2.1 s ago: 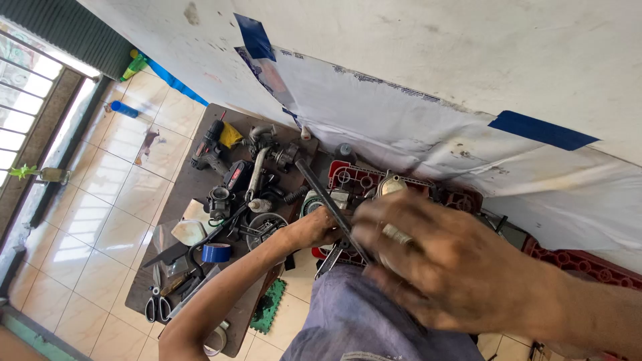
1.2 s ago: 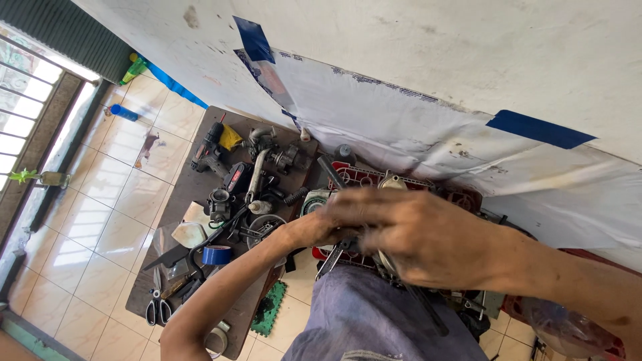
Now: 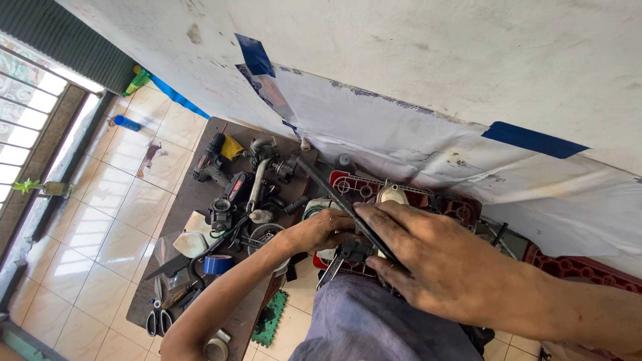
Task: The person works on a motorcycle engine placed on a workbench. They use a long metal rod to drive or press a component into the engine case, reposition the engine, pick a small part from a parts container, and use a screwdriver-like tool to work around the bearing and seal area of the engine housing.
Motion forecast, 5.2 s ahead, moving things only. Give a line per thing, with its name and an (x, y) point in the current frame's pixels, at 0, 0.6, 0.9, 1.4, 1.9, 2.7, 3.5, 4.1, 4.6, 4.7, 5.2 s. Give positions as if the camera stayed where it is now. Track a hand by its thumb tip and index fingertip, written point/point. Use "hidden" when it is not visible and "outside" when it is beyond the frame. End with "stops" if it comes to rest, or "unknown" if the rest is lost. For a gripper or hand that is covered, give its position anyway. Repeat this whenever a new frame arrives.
black metal T-handle socket wrench: (369, 235) (379, 243) (368, 232) (377, 233) (371, 229) (379, 237) (383, 236) (381, 226) (382, 231) (378, 234) (372, 225)
right hand: (370, 269)/(364, 205) (383, 257)/(360, 247) (358, 265)/(370, 186) (395, 253)/(363, 245) (362, 248)/(376, 184) (394, 256)/(366, 246) (395, 258)/(369, 248) (370, 241)/(364, 183) (394, 259)/(372, 253) (394, 268)/(374, 260) (368, 244)/(368, 190)

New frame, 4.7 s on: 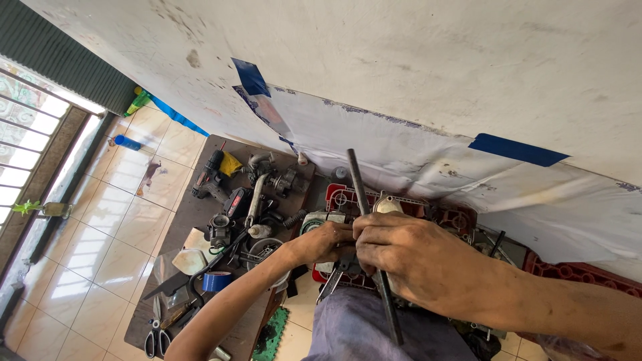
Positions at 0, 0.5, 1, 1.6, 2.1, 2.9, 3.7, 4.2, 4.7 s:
black metal T-handle socket wrench: (374, 245) (368, 235) (369, 246) (373, 242) (371, 247) (373, 243) (362, 233) (365, 240) (364, 235)
right hand: (389, 277)/(369, 269) (363, 254)/(362, 202) (384, 272)/(361, 261) (374, 259)/(349, 218) (385, 270)/(361, 263) (381, 265)/(358, 253) (369, 256)/(335, 197) (376, 265)/(355, 258) (358, 251)/(335, 192)

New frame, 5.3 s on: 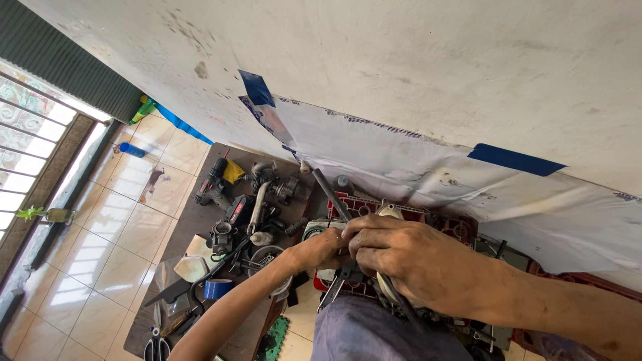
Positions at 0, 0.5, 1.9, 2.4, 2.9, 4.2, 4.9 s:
black metal T-handle socket wrench: (369, 249) (360, 237) stops
left hand: (342, 262)/(349, 252) (350, 262)/(357, 250) (341, 260)/(355, 248) (342, 258)/(360, 242) (348, 257)/(354, 250) stops
right hand: (378, 271)/(357, 264) (367, 257)/(334, 206) (383, 262)/(344, 247) (362, 239)/(344, 222) (385, 267)/(334, 239) (379, 268)/(359, 260) (382, 253)/(336, 233)

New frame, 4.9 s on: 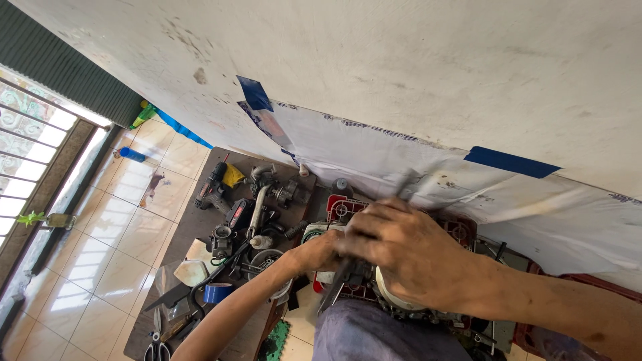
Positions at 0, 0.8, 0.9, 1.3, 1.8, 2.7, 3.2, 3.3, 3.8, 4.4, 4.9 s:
right hand: (382, 261)/(335, 241) (365, 252)/(341, 204) (387, 267)/(335, 215) (377, 276)/(348, 265) (381, 258)/(334, 211) (362, 251)/(331, 206) (372, 272)/(353, 266) (369, 265)/(350, 265) (363, 255)/(333, 220) (374, 269)/(348, 267) (348, 259)/(350, 219)

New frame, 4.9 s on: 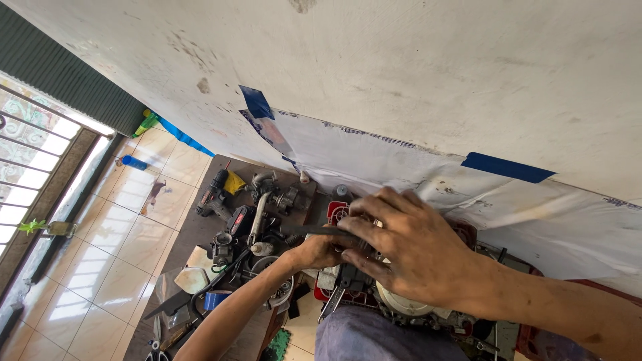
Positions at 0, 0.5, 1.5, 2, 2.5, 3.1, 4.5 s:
black metal T-handle socket wrench: (359, 237) (366, 241) (363, 259) (376, 264) (374, 254) (372, 248) (366, 254)
right hand: (347, 260)/(349, 221) (351, 254)/(359, 221) (382, 266)/(355, 253) (376, 270)/(372, 267) (372, 266)/(335, 228) (386, 263)/(353, 260) (366, 270)/(350, 229)

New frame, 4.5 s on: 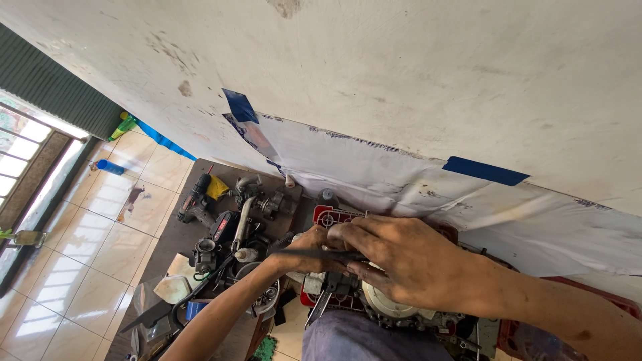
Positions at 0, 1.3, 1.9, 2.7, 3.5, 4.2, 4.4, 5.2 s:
black metal T-handle socket wrench: (351, 258) (353, 258) (344, 245) (352, 261) (363, 197) (364, 206) (382, 196) (361, 193)
left hand: (348, 272)/(346, 258) (350, 272)/(354, 253) (340, 263)/(341, 245) (345, 271)/(345, 254) (384, 231)/(380, 220) (395, 232)/(398, 221) (362, 262)/(366, 253) (336, 189)/(337, 179)
right hand: (352, 274)/(335, 233) (368, 278)/(338, 256) (354, 266)/(335, 232) (370, 266)/(340, 259) (396, 236)/(395, 206) (443, 244)/(438, 227) (455, 235)/(453, 221) (412, 211)/(408, 202)

